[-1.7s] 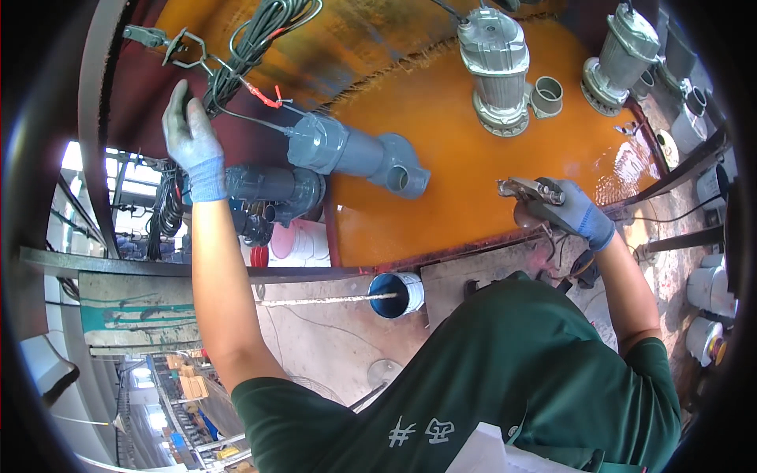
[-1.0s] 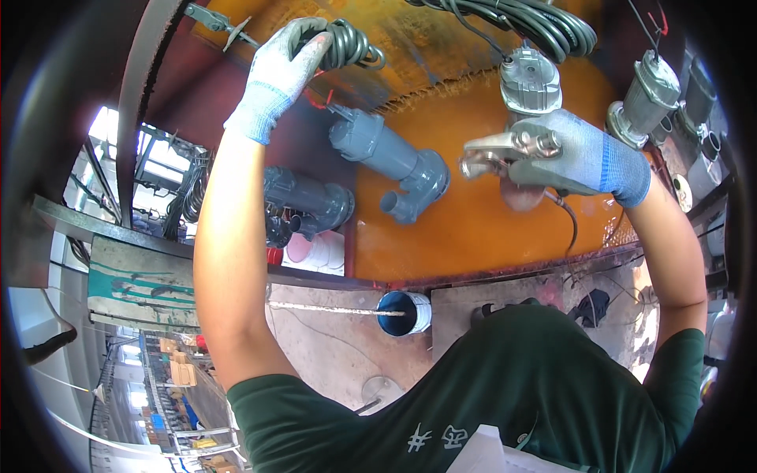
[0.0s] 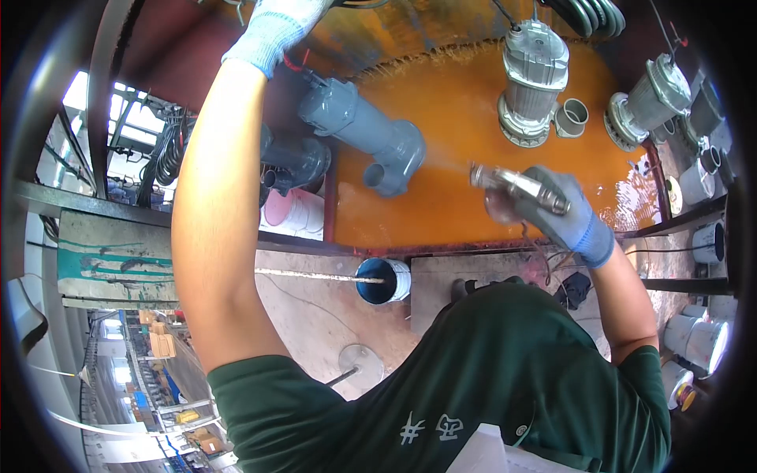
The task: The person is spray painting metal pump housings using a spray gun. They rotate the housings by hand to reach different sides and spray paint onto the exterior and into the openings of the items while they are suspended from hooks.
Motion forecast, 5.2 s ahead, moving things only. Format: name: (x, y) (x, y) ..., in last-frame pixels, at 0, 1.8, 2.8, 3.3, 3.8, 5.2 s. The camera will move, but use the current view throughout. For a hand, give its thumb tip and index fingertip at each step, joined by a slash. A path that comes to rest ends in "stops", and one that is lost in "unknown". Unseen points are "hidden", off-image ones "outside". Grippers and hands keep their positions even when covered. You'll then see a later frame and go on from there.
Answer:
metal paint spray gun: (516, 189) (571, 283) (558, 345) (556, 337) (554, 329) (518, 266)
blue-grey painted pump with coiled cable: (364, 130) (369, 127) (365, 116) (352, 129) (343, 127) (352, 125)
left hand: outside (335, 227)/(339, 218) (251, 162)/(266, 115) (207, 128)/(182, 115) (208, 142)/(176, 131) (265, 155)/(235, 137)
right hand: (520, 210)/(521, 202) (564, 287)/(569, 280) (540, 360)/(551, 351) (540, 356)/(552, 342) (539, 343)/(550, 324) (510, 274)/(516, 267)

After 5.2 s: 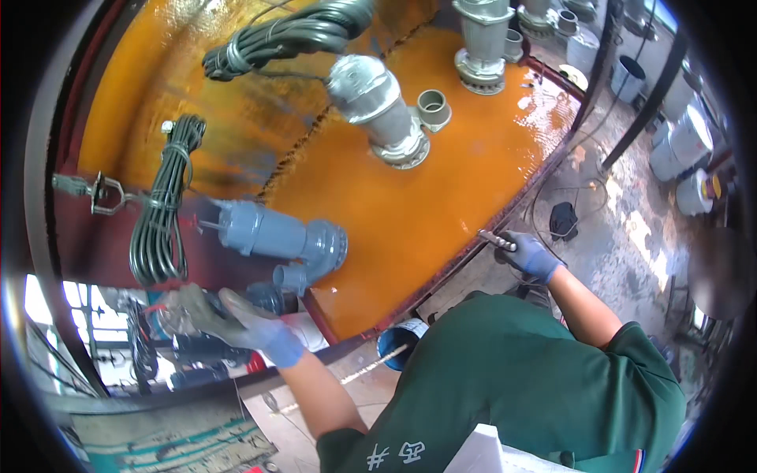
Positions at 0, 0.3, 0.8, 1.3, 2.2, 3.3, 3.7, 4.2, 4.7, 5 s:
metal paint spray gun: (499, 242) (532, 228) (541, 180) (434, 71) (481, 134) (513, 194) (510, 195) (511, 190) (518, 186) (521, 192)
silver pump with coiled cable: (378, 110) (378, 110) (378, 110) (378, 110) (378, 110) (391, 109) (385, 115) (361, 127) (350, 127) (355, 119)
left hand: (224, 290)/(189, 287) (341, 163)/(313, 143) (417, 166)/(413, 145) (441, 342)/(440, 346) (410, 282)/(396, 268) (360, 99)/(343, 85) (348, 100)/(336, 87) (305, 132)/(300, 116) (281, 112)/(270, 114) (308, 62)/(283, 81)
right hand: (499, 254)/(499, 245) (530, 238)/(532, 233) (545, 195)/(542, 186) (439, 80)/(439, 85) (486, 145)/(484, 144) (513, 206)/(516, 200) (510, 204)/(510, 204) (513, 197)/(514, 201) (521, 190)/(516, 199) (522, 191)/(510, 190)

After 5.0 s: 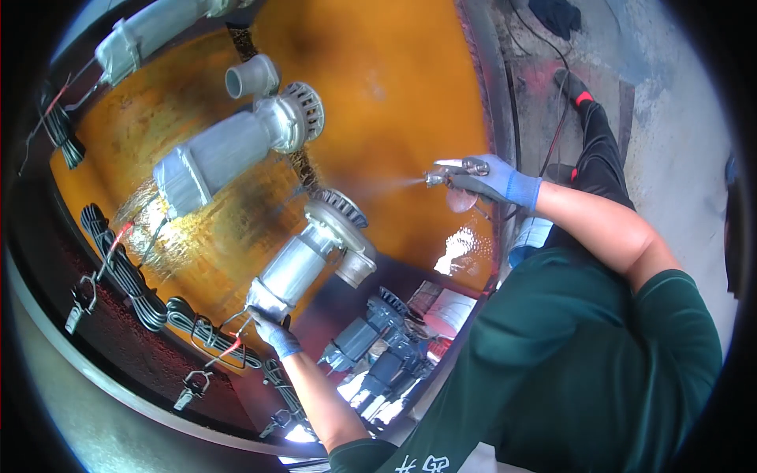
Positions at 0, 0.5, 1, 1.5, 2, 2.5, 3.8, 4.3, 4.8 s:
metal paint spray gun: (457, 173) (462, 170) (468, 157) (452, 149) (440, 163) (406, 237) (396, 262) (376, 231) (378, 209)
silver pump with coiled cable: (303, 260) (288, 268) (294, 277) (305, 266) (301, 276) (314, 271) (312, 285) (300, 285) (303, 277)
left hand: (247, 307)/(256, 304) (267, 302)/(244, 295) (264, 309)/(248, 303) (272, 290)/(261, 280) (261, 302)/(257, 291) (259, 326)/(262, 313) (285, 346)/(282, 340) (294, 331)/(282, 332) (285, 339)/(284, 334)
right hand: (452, 184)/(444, 182) (466, 178)/(467, 179) (474, 170)/(476, 167) (457, 158)/(465, 158) (445, 170)/(453, 174) (433, 239)/(426, 214) (406, 260)/(408, 237) (385, 239)/(387, 218) (386, 213)/(390, 197)

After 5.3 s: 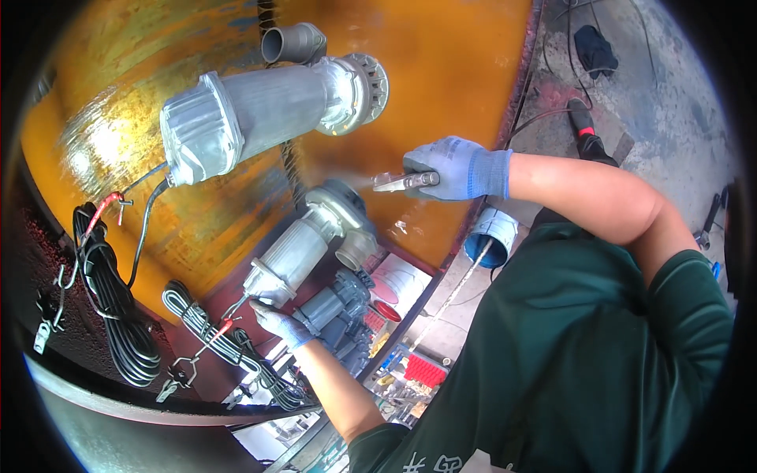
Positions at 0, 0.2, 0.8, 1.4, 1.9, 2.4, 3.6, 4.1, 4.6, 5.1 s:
metal paint spray gun: (406, 182) (414, 206) (451, 199) (449, 164) (441, 175) (431, 155) (434, 172) (392, 173) (381, 261) (476, 129)
silver pump with coiled cable: (302, 248) (304, 250) (306, 248) (305, 251) (309, 260) (301, 252) (303, 265) (300, 246) (299, 278) (299, 278)
left hand: (249, 301)/(252, 294) (244, 302)/(251, 293) (248, 294)/(252, 284) (246, 315)/(254, 307) (250, 320)/(257, 315) (251, 309)/(258, 298) (250, 315)/(260, 320) (269, 308)/(263, 299) (359, 306)/(347, 305) (422, 401)/(418, 406)
right hand: (416, 198)/(421, 181) (422, 206)/(426, 190) (460, 210)/(464, 192) (458, 186)/(462, 176) (447, 185)/(452, 176) (434, 170)/(440, 170) (445, 180)/(452, 174) (409, 182)/(415, 164) (393, 266)/(393, 244) (468, 138)/(457, 129)

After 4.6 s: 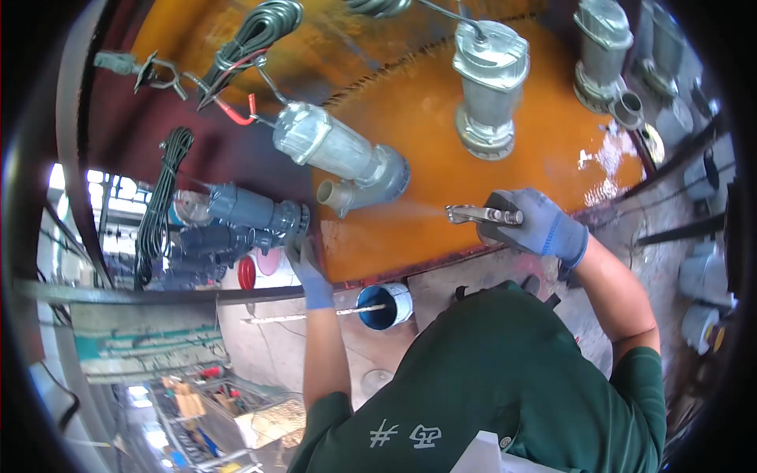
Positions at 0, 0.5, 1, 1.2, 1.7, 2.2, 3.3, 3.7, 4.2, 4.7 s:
metal paint spray gun: (483, 216) (518, 225) (512, 204) (509, 205) (512, 230) (455, 227) (436, 223) (454, 196) (465, 216) (483, 188)
silver pump with coiled cable: (339, 154) (339, 154) (339, 154) (339, 154) (339, 154) (339, 154) (315, 162) (308, 172) (313, 168) (325, 152)
left hand: (307, 240)/(292, 230) (249, 375)/(238, 377) (190, 367)/(177, 382) (193, 370)/(180, 384) (190, 380)/(183, 382) (175, 294)/(150, 266) (236, 144)/(207, 112) (205, 173)/(191, 142) (164, 203)/(170, 182) (170, 189)/(172, 179)
right hand: (491, 225)/(502, 216) (511, 224)/(506, 216) (505, 202)/(510, 207) (502, 200)/(507, 207) (506, 232)/(498, 220) (460, 242)/(465, 239) (439, 230)/(453, 219) (451, 220)/(460, 217) (471, 223)/(477, 216) (484, 220)/(482, 207)

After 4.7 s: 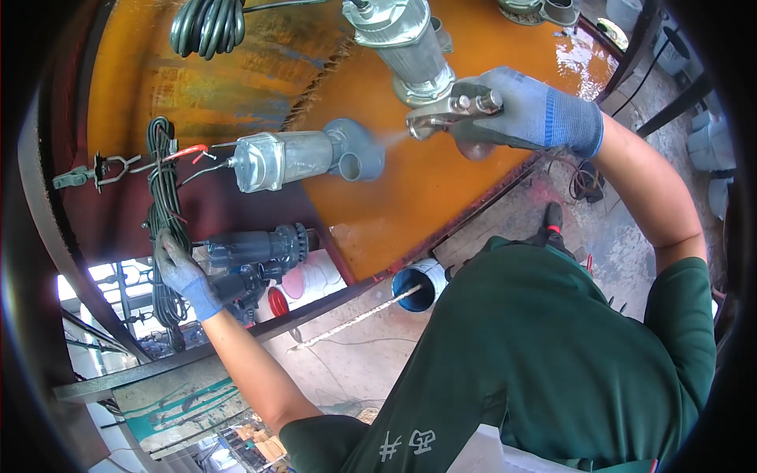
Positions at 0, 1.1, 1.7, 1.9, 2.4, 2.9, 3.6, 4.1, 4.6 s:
metal paint spray gun: (452, 114) (316, 156) (291, 191) (296, 188) (316, 144) (407, 199) (462, 188) (405, 198) (356, 207)
silver pump with coiled cable: (302, 157) (299, 161) (287, 166) (278, 179) (270, 203) (277, 188) (306, 165) (292, 173) (288, 173)
left hand: (164, 238)/(164, 230) (162, 205)/(164, 204) (185, 218)/(180, 214) (191, 211)/(183, 211) (200, 199)/(188, 197) (177, 241)/(172, 232) (200, 85)/(150, 75) (190, 92)/(166, 82) (186, 97)/(166, 84)
right hand: (466, 142)/(460, 134) (336, 163)/(356, 154) (303, 199)/(306, 164) (309, 198)/(311, 164) (324, 166)/(340, 150) (412, 213)/(420, 205) (474, 202)/(472, 195) (419, 204)/(423, 188) (367, 215)/(374, 197)

